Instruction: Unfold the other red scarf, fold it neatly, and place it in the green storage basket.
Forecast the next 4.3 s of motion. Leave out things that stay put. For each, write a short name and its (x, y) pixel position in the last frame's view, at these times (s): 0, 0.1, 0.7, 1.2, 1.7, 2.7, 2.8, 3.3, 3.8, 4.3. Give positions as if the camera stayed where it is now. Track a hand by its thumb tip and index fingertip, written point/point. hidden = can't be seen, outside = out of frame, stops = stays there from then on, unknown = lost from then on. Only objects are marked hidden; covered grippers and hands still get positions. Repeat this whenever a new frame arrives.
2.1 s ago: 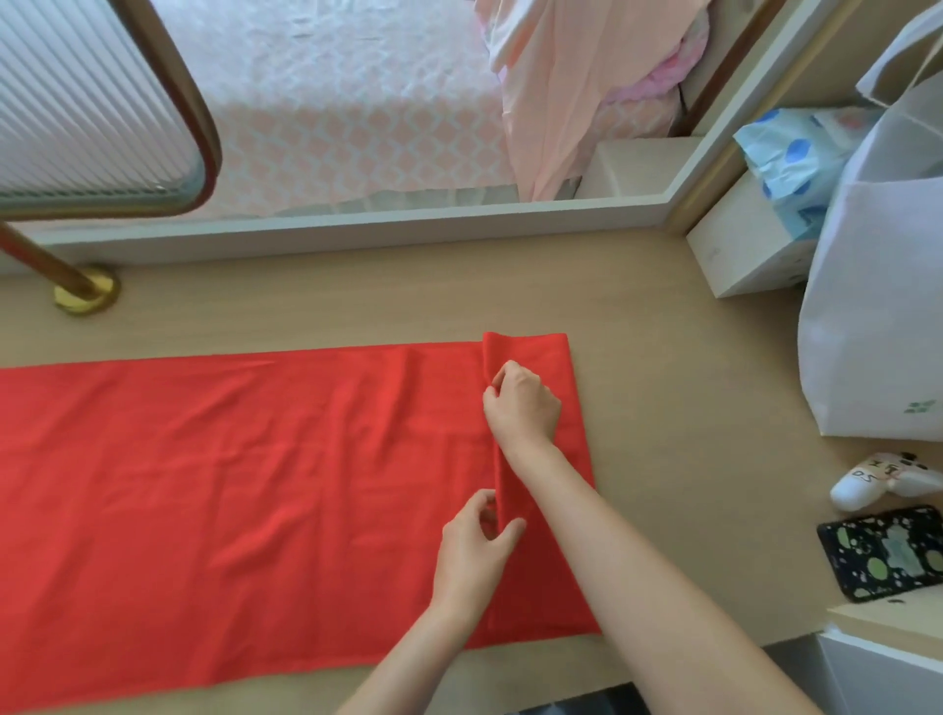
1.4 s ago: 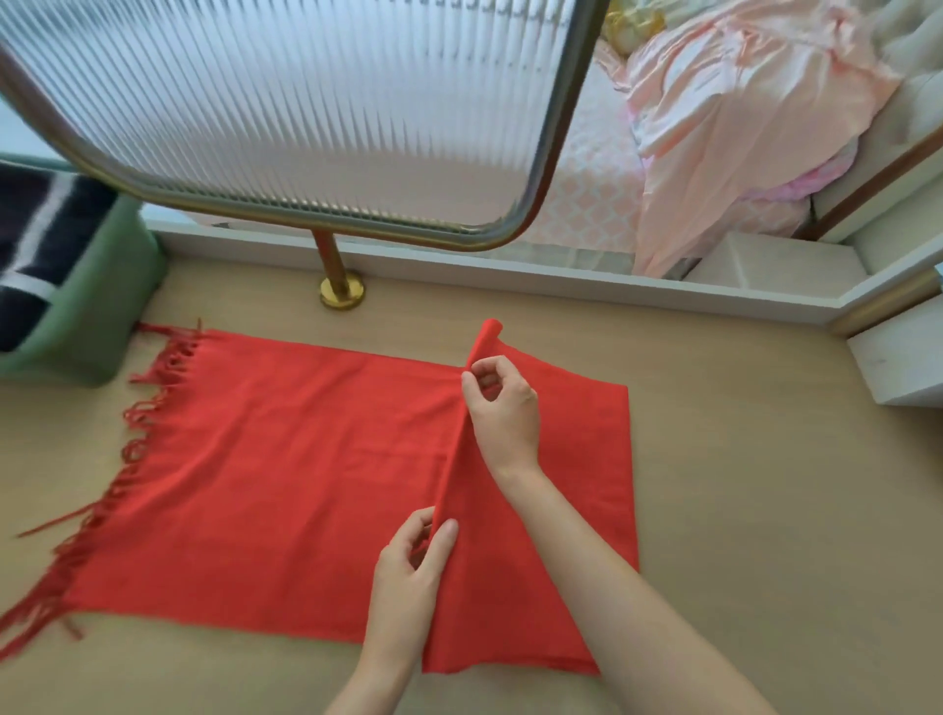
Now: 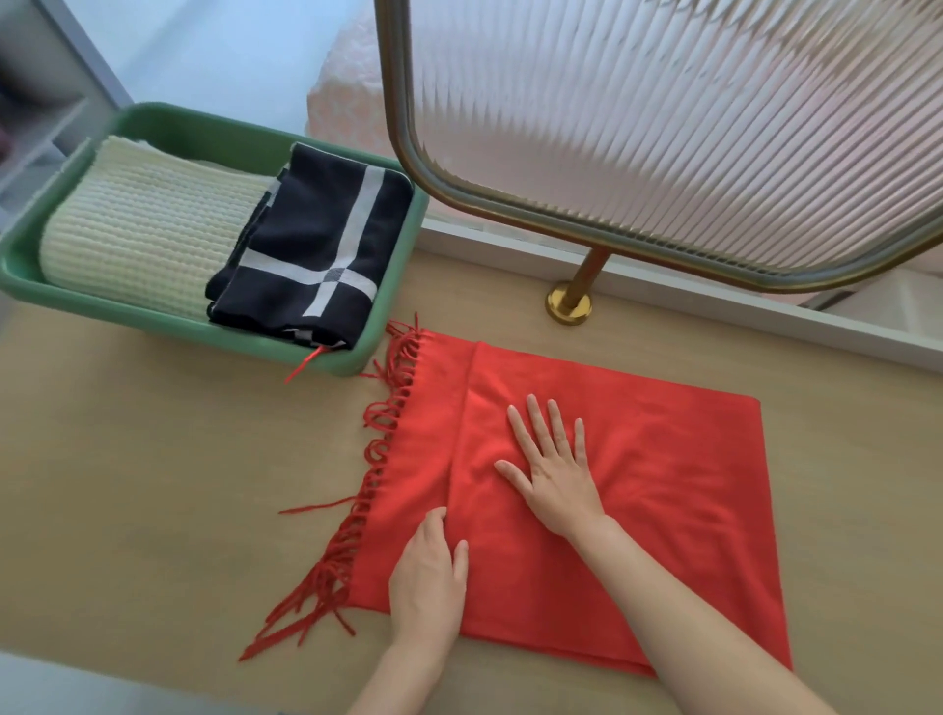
red fringed scarf: (567, 494) (602, 506) (693, 544) (704, 538) (691, 542) (669, 536) (667, 534) (656, 546) (638, 533) (615, 515)
left hand: (466, 541)/(444, 508) (521, 593)/(495, 544) (574, 569)/(567, 554) (574, 576)/(563, 577) (495, 617)/(500, 574) (478, 611)/(477, 584) (477, 609)/(476, 589) (520, 561)/(499, 529) (497, 551)/(494, 546) (468, 558)/(459, 508)
right hand: (501, 457)/(515, 408) (536, 468)/(549, 417) (631, 453)/(601, 405) (594, 519)/(558, 526) (542, 606)/(538, 593) (489, 582)/(494, 573) (488, 584)/(494, 573) (590, 412)/(571, 372) (568, 387)/(574, 380) (484, 383)/(490, 375)

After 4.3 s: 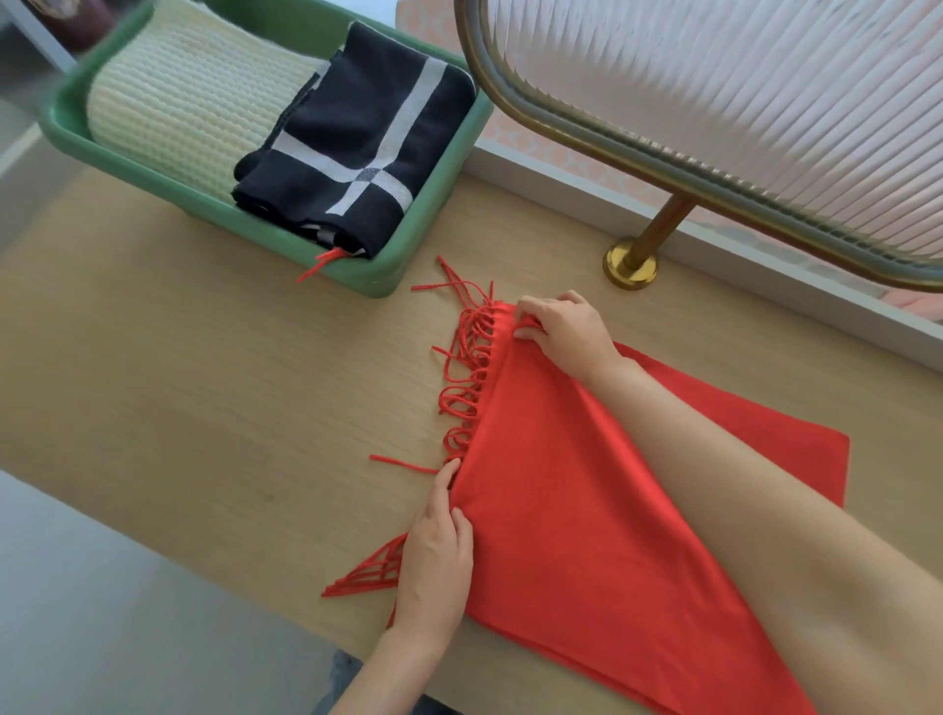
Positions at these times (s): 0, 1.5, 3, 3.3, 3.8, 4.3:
red fringed scarf: (626, 501) (645, 496) (651, 520) (651, 515) (664, 521) (658, 514)
left hand: (458, 506)/(458, 455) (499, 446)/(519, 401) (524, 417)/(552, 376) (528, 414)/(549, 373) (526, 351)/(521, 336) (526, 333)/(518, 329)
right hand: (515, 332)/(524, 326) (579, 422)/(588, 372) (872, 504)/(884, 509) (884, 487)/(865, 529) (853, 532)/(872, 544) (836, 544)/(853, 546)

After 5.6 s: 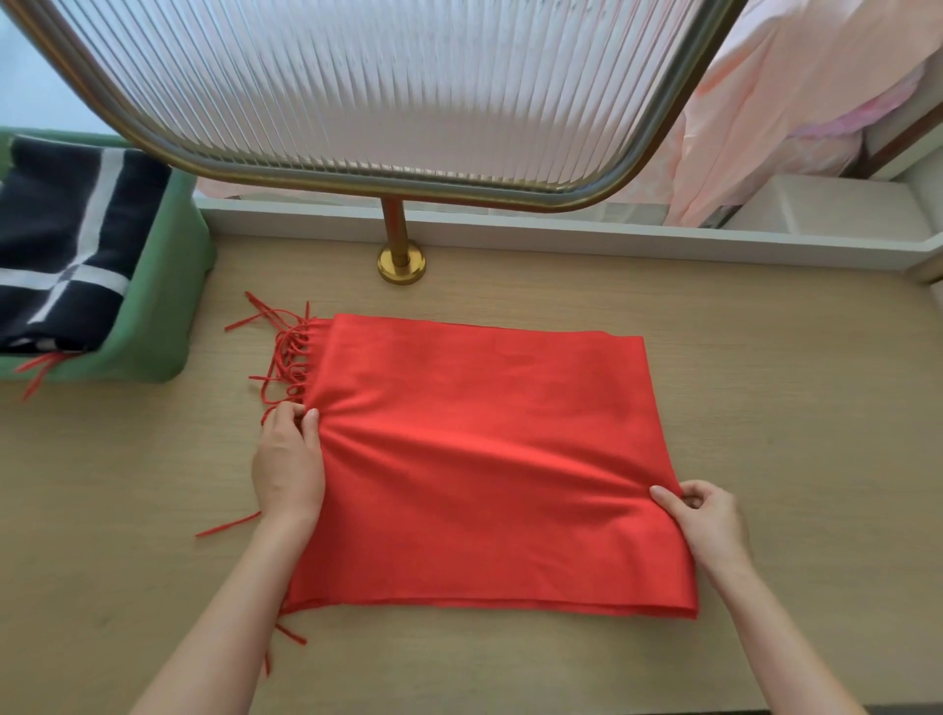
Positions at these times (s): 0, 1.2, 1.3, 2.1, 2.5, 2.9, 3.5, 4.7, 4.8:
red fringed scarf: (486, 464) (473, 463) (473, 462) (476, 457) (474, 457) (472, 457) (467, 468) (457, 476) (458, 477)
left hand: (308, 414)/(303, 418) (297, 361)/(292, 364) (292, 361)/(288, 363) (293, 356)/(290, 359) (314, 425)/(292, 421) (283, 450)/(279, 448) (293, 544)/(277, 537) (376, 512)/(358, 462) (387, 494)/(367, 447)
right hand: (649, 492)/(664, 504) (611, 347)/(621, 361) (614, 356)/(621, 360) (600, 330)/(624, 330) (629, 421)/(626, 435) (630, 447)/(644, 448) (634, 533)/(638, 529) (589, 505)/(625, 453) (556, 499)/(585, 439)

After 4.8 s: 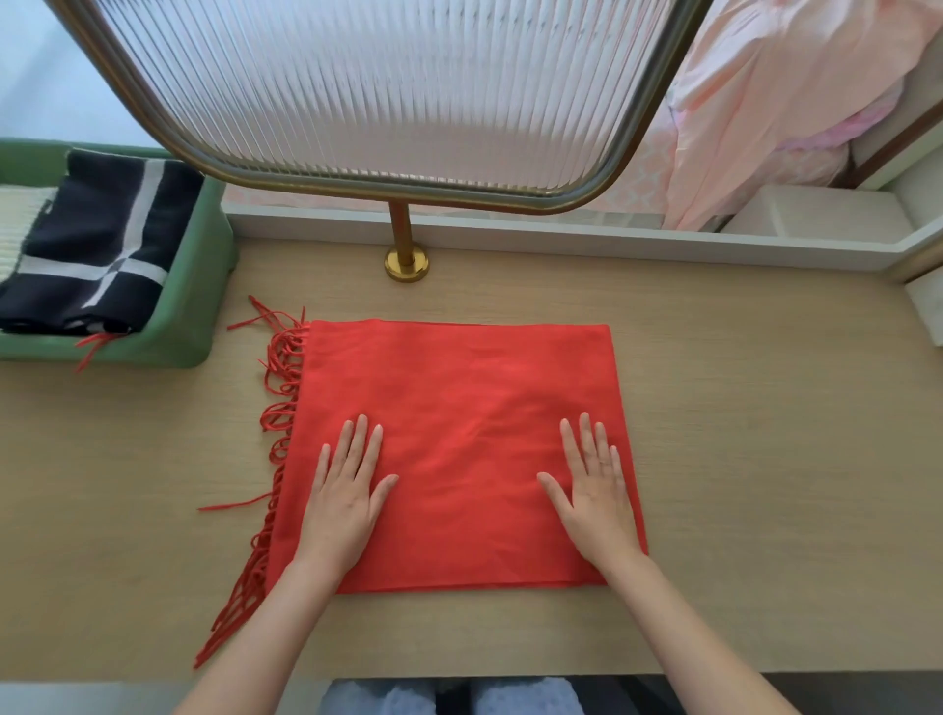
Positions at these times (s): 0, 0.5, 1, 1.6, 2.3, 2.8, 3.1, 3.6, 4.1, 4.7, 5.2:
red fringed scarf: (457, 454) (457, 453) (426, 451) (406, 453) (353, 459) (362, 454) (365, 456) (372, 451) (375, 455) (372, 456) (379, 459)
left hand: (391, 468)/(374, 428) (414, 466)/(406, 430) (548, 492)/(522, 449) (490, 494)/(484, 467) (276, 505)/(281, 495) (274, 483)/(269, 469) (275, 479)/(273, 468) (278, 475)/(273, 470) (289, 480)/(275, 469) (348, 478)/(337, 440) (351, 525)/(353, 482)
right hand: (546, 472)/(573, 420) (621, 441)/(651, 432) (521, 437)/(530, 429) (480, 387)/(492, 375) (286, 371)/(298, 371) (374, 343)/(374, 316) (387, 331)/(390, 327) (405, 325)/(417, 312) (449, 392)/(464, 382) (388, 444)/(417, 386) (393, 549)/(401, 491)

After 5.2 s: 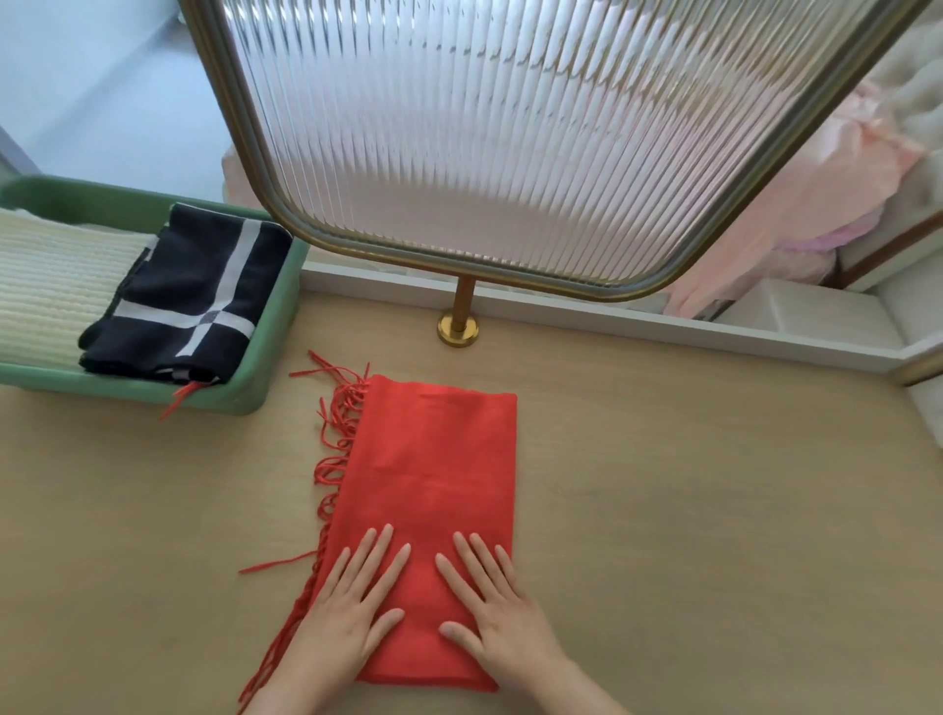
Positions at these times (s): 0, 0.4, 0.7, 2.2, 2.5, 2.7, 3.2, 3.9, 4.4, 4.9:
red fringed scarf: (427, 523) (426, 522) (426, 521) (439, 463) (444, 441) (442, 441) (446, 439) (452, 444) stops
left hand: (400, 595)/(398, 547) (395, 608)/(398, 567) (379, 697)/(393, 610) (375, 446)/(374, 411) (375, 380)/(354, 377) (380, 452)/(351, 439) (361, 451)/(359, 452) (397, 427)/(363, 420) (388, 408)/(356, 403) (418, 440)/(389, 392)
right hand: (439, 623)/(445, 559) (472, 637)/(439, 589) (516, 650)/(467, 628) (533, 441)/(517, 438) (526, 390)/(523, 405) (514, 440)/(527, 436) (512, 471)/(525, 471) (521, 433)/(542, 443) (535, 417)/(550, 420) (511, 463)/(544, 429)

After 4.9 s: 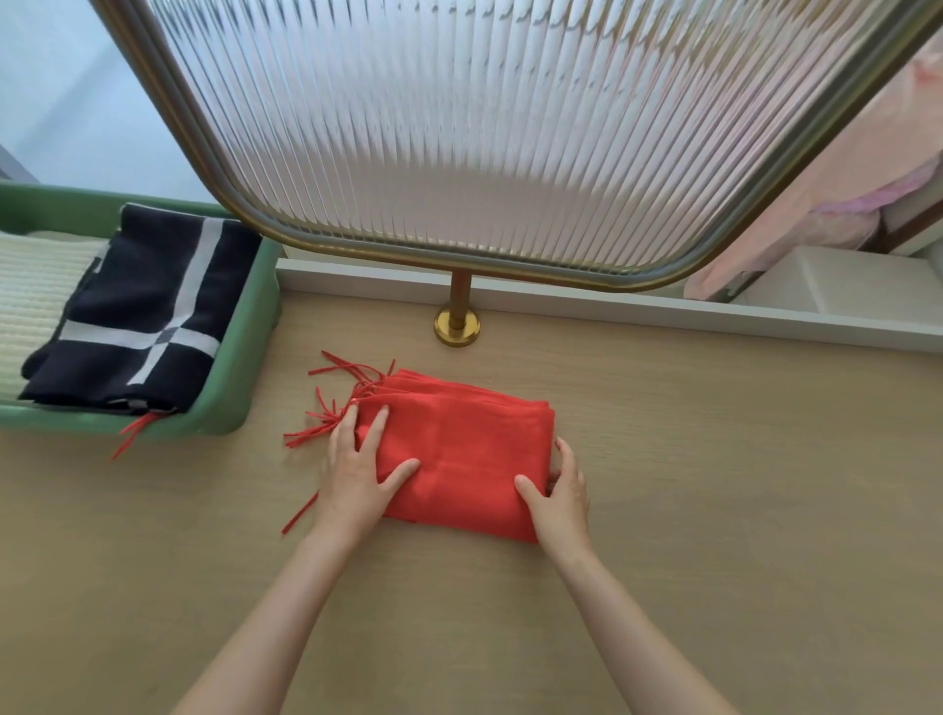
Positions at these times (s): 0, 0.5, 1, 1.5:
red fringed scarf: (457, 454) (451, 482) (284, 471) outside
left hand: (414, 457)/(381, 403) (398, 482)/(381, 431) (193, 505)/(140, 442) outside
right hand: (519, 477)/(555, 437) (517, 492)/(536, 446) (401, 423)/(389, 370) outside

